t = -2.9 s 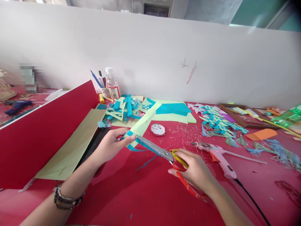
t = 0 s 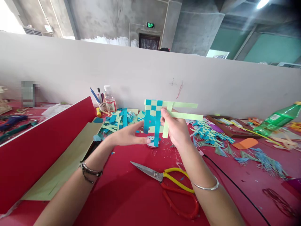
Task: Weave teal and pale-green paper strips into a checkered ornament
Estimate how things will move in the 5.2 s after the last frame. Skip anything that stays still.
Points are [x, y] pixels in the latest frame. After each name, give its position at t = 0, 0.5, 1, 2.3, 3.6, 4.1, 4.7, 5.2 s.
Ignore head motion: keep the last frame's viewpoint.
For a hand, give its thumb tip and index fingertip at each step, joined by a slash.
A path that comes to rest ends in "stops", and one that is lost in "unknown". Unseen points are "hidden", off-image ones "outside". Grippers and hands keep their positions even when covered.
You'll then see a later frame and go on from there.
teal and pale-green woven paper ornament: [154, 110] [155, 112] [170, 102] [139, 129] [161, 115] [173, 99] [172, 98] [152, 107]
left hand: [152, 141]/[154, 129] [146, 143]/[133, 153] [138, 142]/[138, 145] [138, 130]/[137, 133] [126, 116]/[122, 110] [118, 113]/[116, 111] [127, 114]/[126, 108] [135, 138]/[148, 139]
right hand: [162, 109]/[159, 110] [166, 109]/[164, 108] [178, 103]/[176, 104] [148, 123]/[146, 122] [171, 123]/[171, 128] [181, 108]/[178, 113] [177, 108]/[173, 111] [156, 120]/[154, 122]

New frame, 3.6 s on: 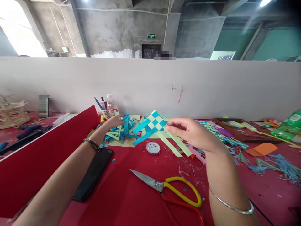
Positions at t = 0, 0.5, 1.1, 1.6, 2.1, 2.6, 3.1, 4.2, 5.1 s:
teal and pale-green woven paper ornament: [156, 122] [168, 105] [166, 104] [146, 114] [193, 92] [209, 84] [206, 86] [163, 112] [171, 105]
left hand: [127, 123]/[124, 117] [120, 120]/[118, 118] [128, 121]/[127, 115] [129, 145]/[144, 146] [130, 153]/[132, 166] [112, 105]/[115, 112] unknown
right hand: [166, 129]/[167, 134] [175, 114]/[173, 119] [171, 114]/[168, 117] [149, 127]/[148, 129] [192, 105]/[192, 108] [204, 103]/[202, 107] [202, 104]/[199, 106] [171, 120]/[171, 125] [177, 116]/[176, 118]

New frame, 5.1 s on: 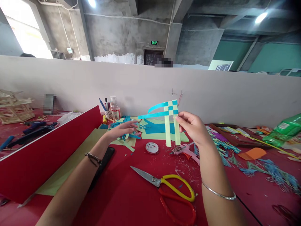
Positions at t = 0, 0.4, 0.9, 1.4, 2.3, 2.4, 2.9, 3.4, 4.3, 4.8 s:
teal and pale-green woven paper ornament: [171, 108] [161, 114] [176, 109] [212, 105] [168, 112] [162, 114] [151, 128] [151, 128] [145, 164] [137, 155]
left hand: [135, 127]/[138, 122] [147, 121]/[150, 125] [129, 116]/[130, 119] [121, 122]/[118, 125] [128, 119]/[126, 113] [130, 119]/[130, 111] [129, 137]/[127, 140] [108, 160]/[109, 143] [144, 164]/[145, 172] [136, 157]/[137, 163]
right hand: [175, 117]/[175, 120] [164, 123]/[166, 126] [177, 117]/[178, 120] [208, 115]/[209, 117] [172, 119]/[173, 123] [167, 122]/[167, 125] [160, 131]/[160, 134] [161, 131]/[162, 134] [147, 174]/[148, 177] [168, 193]/[164, 179]

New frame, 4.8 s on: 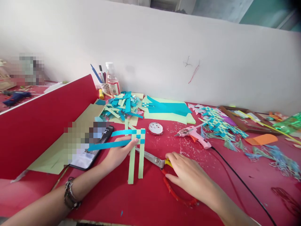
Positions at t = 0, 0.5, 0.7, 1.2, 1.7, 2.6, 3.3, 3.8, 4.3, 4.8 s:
teal and pale-green woven paper ornament: [138, 136] [137, 135] [137, 134] [133, 130] [137, 134] [132, 128] stops
scissors with red and yellow handles: [163, 164] [163, 164] [166, 163] [178, 149] [176, 148] [174, 155] [176, 152] [177, 153] [175, 157] [175, 157]
right hand: [170, 173]/[166, 160] [178, 174]/[169, 163] [183, 172]/[172, 162] [177, 157]/[177, 151] [175, 160]/[176, 155] [171, 164]/[177, 160] [176, 165]/[177, 155] [175, 165]/[179, 154] [174, 168]/[174, 157] [175, 168]/[176, 161]

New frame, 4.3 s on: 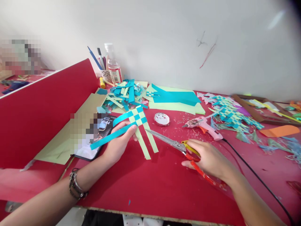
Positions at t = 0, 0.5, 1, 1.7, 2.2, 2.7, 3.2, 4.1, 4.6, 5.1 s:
teal and pale-green woven paper ornament: [138, 116] [138, 117] [139, 116] [138, 114] [138, 114] [141, 115] [142, 117] [133, 109] [138, 109] [151, 116]
scissors with red and yellow handles: [184, 149] [184, 149] [185, 148] [186, 149] [184, 147] [182, 151] [183, 151] [185, 148] [182, 151] [194, 136]
left hand: [135, 126]/[135, 132] [134, 125]/[135, 130] [133, 125]/[134, 128] [133, 123]/[134, 126] [133, 123]/[134, 124] [134, 125]/[136, 127] [136, 127]/[138, 129] [130, 119]/[132, 123] [129, 124]/[134, 113] [142, 140]/[145, 120]
right hand: [182, 160]/[181, 148] [183, 159]/[183, 152] [183, 160]/[186, 154] [183, 160]/[190, 156] [184, 166]/[182, 142] [181, 163]/[183, 156] [181, 162]/[184, 155] [183, 158]/[186, 154] [187, 171]/[182, 153] [195, 146]/[190, 153]

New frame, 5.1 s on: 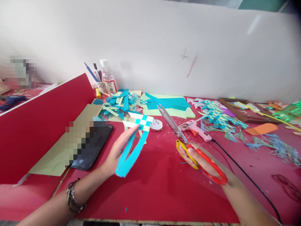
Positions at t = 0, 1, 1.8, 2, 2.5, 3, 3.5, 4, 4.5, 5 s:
teal and pale-green woven paper ornament: [143, 123] [153, 145] [134, 126] [135, 127] [135, 126] [135, 126] [136, 125] [133, 122] [144, 131] [137, 124]
scissors with red and yellow handles: [183, 139] [165, 134] [185, 159] [185, 160] [182, 161] [183, 161] [186, 159] [184, 157] [177, 134] [171, 138]
teal paper strip offcut: hidden hidden hidden hidden hidden hidden hidden [143, 140] [155, 150] [169, 171]
left hand: [136, 146]/[138, 127] [149, 156]/[150, 166] [133, 139]/[133, 144] [134, 140]/[134, 144] [135, 140]/[135, 146] [132, 137]/[134, 146] [129, 134]/[135, 143] [127, 132]/[135, 136] [138, 140]/[144, 147] [134, 136]/[139, 140]
right hand: [184, 148]/[182, 155] [155, 146]/[158, 150] [179, 171]/[186, 164] [178, 173]/[187, 166] [179, 174]/[188, 171] [180, 172]/[193, 171] [182, 171]/[198, 170] [183, 172]/[183, 159] [161, 151]/[164, 148] [161, 155]/[166, 153]

